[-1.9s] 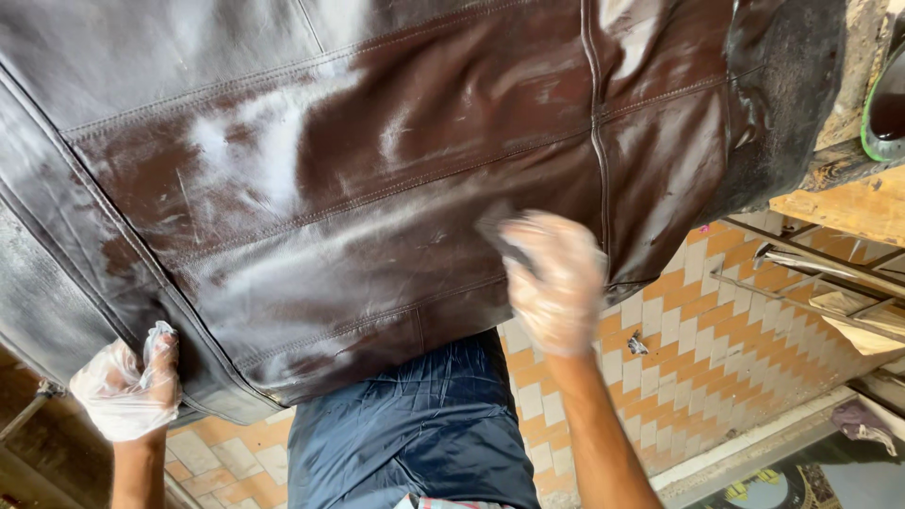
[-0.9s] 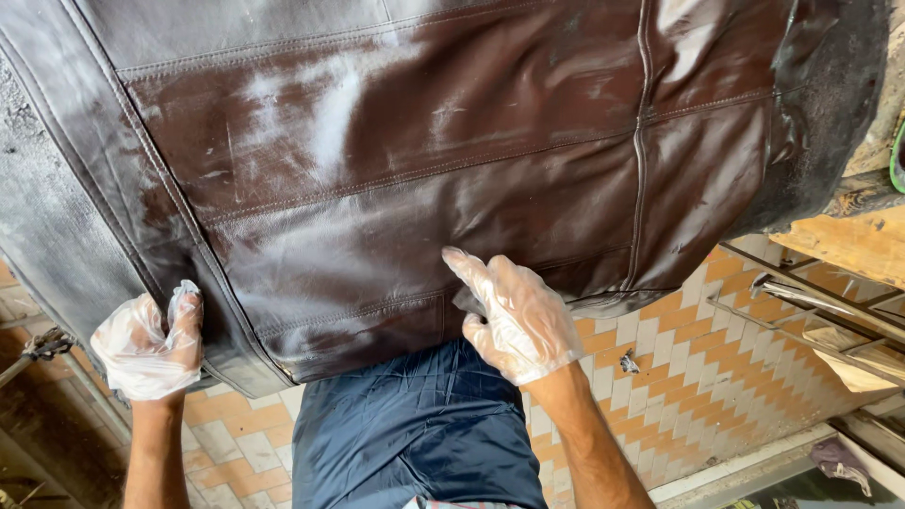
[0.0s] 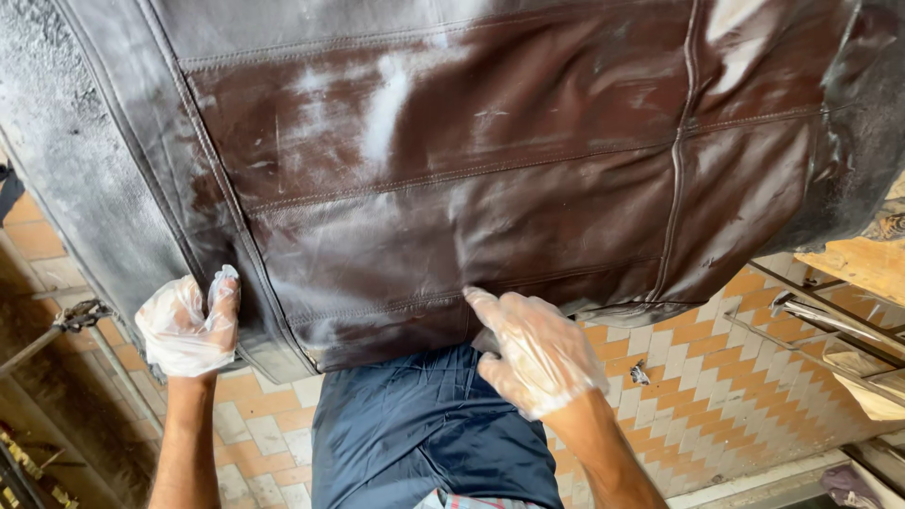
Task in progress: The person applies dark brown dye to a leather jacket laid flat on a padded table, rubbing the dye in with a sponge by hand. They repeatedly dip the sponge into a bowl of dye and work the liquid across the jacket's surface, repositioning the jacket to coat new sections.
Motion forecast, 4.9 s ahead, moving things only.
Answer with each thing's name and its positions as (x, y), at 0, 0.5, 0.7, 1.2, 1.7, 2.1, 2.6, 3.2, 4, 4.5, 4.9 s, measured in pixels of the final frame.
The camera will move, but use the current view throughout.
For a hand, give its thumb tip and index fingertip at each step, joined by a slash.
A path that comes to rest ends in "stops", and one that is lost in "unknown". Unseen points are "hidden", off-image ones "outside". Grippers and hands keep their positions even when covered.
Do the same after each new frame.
dark brown leather jacket: (495, 106) (483, 109) (471, 104) stops
small dark sponge: (489, 341) (418, 295) (415, 290) (460, 315) (451, 263) (460, 175) (382, 260) (425, 241) (427, 245) (300, 263) (296, 225)
left hand: (230, 274)/(200, 315) (233, 277)/(211, 310) (234, 272)/(218, 303) (239, 253)/(220, 276) (495, 379)/(465, 345) (483, 321)/(478, 318) (244, 266)/(204, 266) (332, 279)/(300, 238) (332, 263)/(307, 225) (258, 296)/(244, 267) (265, 290)/(248, 261)
right hand: (482, 360)/(467, 281) (424, 306)/(400, 223) (420, 299)/(397, 214) (466, 347)/(459, 188) (423, 289)/(510, 144) (461, 196)/(478, 133) (380, 265)/(373, 241) (418, 252)/(410, 233) (423, 249)/(416, 231) (307, 280)/(289, 251) (303, 241)/(286, 218)

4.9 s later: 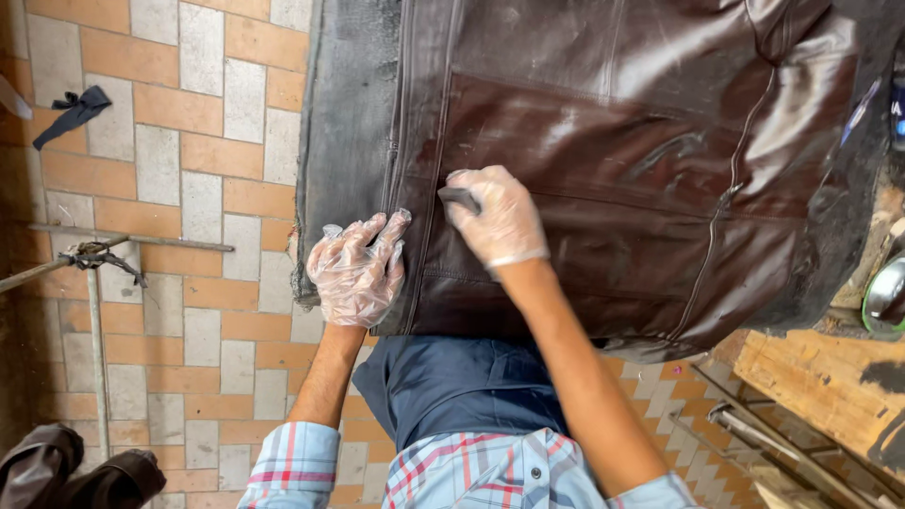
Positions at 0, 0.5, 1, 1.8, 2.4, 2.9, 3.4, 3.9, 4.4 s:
dark brown leather jacket: (601, 144) (601, 144) (601, 144) (601, 144) (601, 144) (601, 144) (601, 144) (600, 148) (630, 152)
small dark sponge: (460, 199) (465, 203) (474, 144) (436, 143) (428, 79) (694, 178) (687, 256) (701, 293) (687, 245)
left hand: (393, 249)/(401, 220) (391, 251)/(400, 219) (395, 253)/(401, 218) (407, 256)/(410, 218) (399, 252)/(404, 217) (385, 248)/(393, 217) (380, 243)/(355, 224) (361, 217)/(321, 212) (427, 222)/(407, 218)
right hand: (458, 213)/(456, 192) (473, 201)/(467, 190) (471, 150)/(464, 130) (433, 141)/(424, 124) (425, 74)/(418, 57) (694, 180)/(687, 171) (677, 265)/(689, 250) (691, 287)/(694, 274) (678, 248)/(691, 233)

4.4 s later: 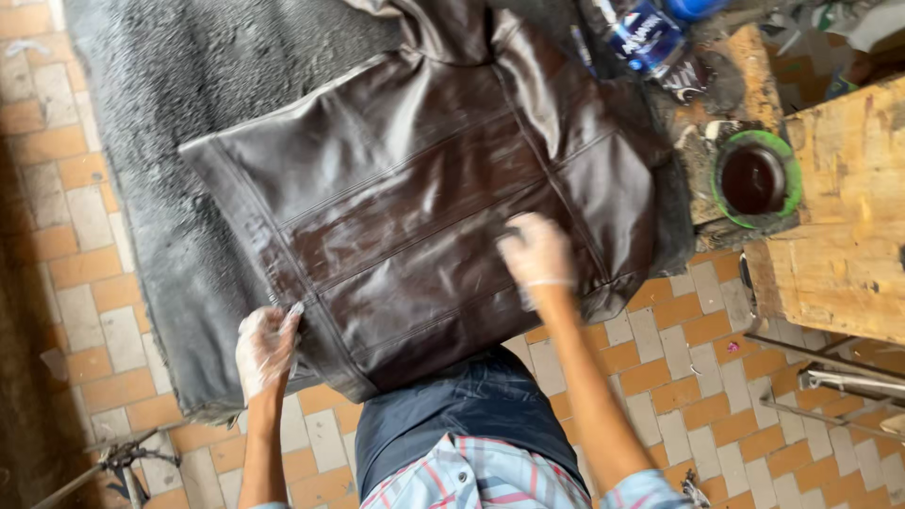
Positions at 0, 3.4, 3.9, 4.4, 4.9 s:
dark brown leather jacket: (431, 191) hidden hidden (397, 163) (403, 160)
small dark sponge: (515, 238) (326, 270) (287, 255) (304, 370) (298, 296)
right hand: (508, 243)/(514, 226) (322, 276)/(317, 261) (286, 256)/(278, 246) (300, 375)/(297, 370) (293, 280)/(289, 277)

